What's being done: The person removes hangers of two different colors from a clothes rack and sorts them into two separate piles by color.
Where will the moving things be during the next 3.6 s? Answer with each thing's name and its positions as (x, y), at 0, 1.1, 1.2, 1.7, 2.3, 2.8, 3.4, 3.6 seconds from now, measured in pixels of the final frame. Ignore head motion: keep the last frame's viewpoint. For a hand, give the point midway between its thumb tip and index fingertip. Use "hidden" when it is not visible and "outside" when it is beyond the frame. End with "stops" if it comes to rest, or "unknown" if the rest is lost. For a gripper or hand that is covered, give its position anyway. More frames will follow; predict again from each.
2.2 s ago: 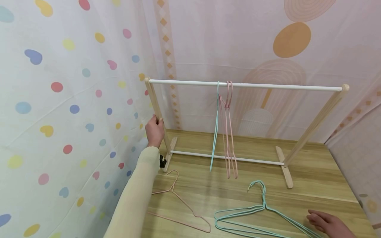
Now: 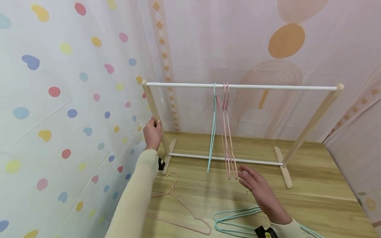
pink wire hanger: (230, 134) (230, 133) (231, 133) (234, 133) (241, 133) (247, 139) (251, 147) (249, 153)
right hand: (232, 167) (225, 151) (227, 151) (230, 152) (239, 156) (246, 164) (250, 172) (249, 174)

